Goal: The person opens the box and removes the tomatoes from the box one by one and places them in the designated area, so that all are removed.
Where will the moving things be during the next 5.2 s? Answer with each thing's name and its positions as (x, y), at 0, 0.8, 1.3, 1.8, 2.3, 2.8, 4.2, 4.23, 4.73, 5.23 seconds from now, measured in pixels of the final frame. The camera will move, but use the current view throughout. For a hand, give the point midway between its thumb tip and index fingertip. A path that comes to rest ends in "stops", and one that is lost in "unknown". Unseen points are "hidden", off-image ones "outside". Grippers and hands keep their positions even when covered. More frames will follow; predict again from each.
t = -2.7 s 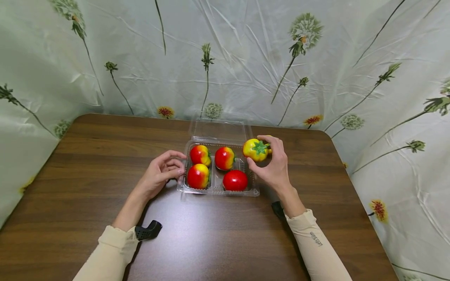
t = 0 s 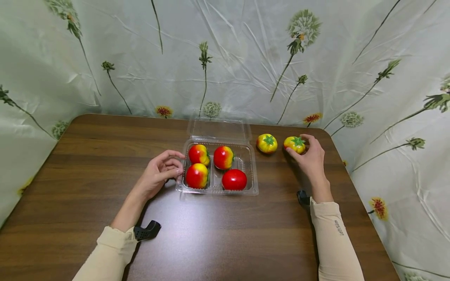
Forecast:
right hand: (294, 142) (294, 144) (293, 143) (292, 139) (287, 136) (275, 137) (239, 166) (238, 167) (233, 177) (232, 180)

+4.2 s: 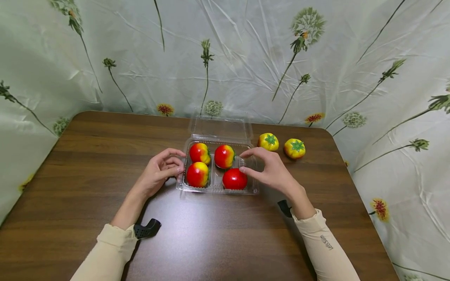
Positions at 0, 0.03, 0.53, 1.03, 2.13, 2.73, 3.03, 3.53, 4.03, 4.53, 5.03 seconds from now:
red and yellow tomato: (235, 180) (235, 180) (235, 180) (234, 180) (233, 173) (237, 170) (237, 169) (240, 164) (242, 161) (244, 155) (249, 151)
right hand: (240, 165) (239, 166) (234, 176) (233, 179) (230, 173) (233, 171) (234, 169) (236, 165) (239, 161) (243, 156) (248, 152)

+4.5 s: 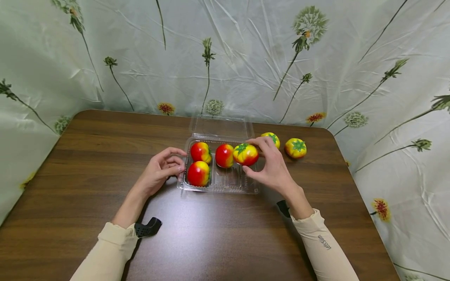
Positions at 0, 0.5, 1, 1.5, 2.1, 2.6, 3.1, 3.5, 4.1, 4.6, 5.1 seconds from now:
red and yellow tomato: (245, 155) (250, 151) (255, 147) (272, 139) (303, 133) (318, 135) (325, 138) (325, 141) (321, 149) stops
right hand: (244, 155) (249, 151) (253, 147) (271, 139) (302, 131) (318, 131) (325, 134) (324, 139) (321, 147) stops

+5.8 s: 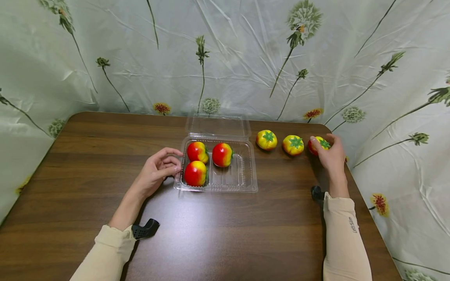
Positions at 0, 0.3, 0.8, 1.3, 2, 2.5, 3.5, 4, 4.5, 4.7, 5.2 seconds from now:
right hand: (322, 135) (323, 133) (318, 130) (312, 128) (295, 129) (282, 131) (246, 131) (232, 140) (226, 146) (223, 147) (218, 151)

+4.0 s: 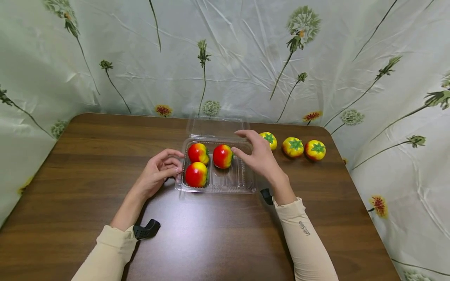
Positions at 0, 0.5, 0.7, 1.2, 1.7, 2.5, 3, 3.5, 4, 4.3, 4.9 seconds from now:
red and yellow tomato: (222, 156) (222, 156) (222, 156) (223, 156) (223, 157) (220, 160) (219, 160) (219, 156) (224, 149) (226, 148) (229, 146)
right hand: (232, 142) (227, 147) (224, 149) (219, 153) (217, 157) (214, 160) (214, 160) (214, 156) (218, 149) (219, 147) (223, 143)

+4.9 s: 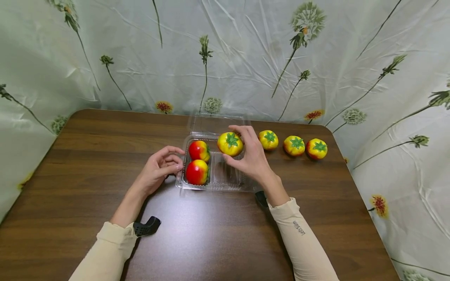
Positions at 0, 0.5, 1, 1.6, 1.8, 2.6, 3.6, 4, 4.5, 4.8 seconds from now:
red and yellow tomato: (230, 144) (250, 140) (267, 143) (269, 155) (269, 157) (270, 161) stops
right hand: (224, 141) (247, 136) (263, 140) (267, 153) (267, 156) (267, 158) (266, 153) (260, 151) (239, 149) (225, 151)

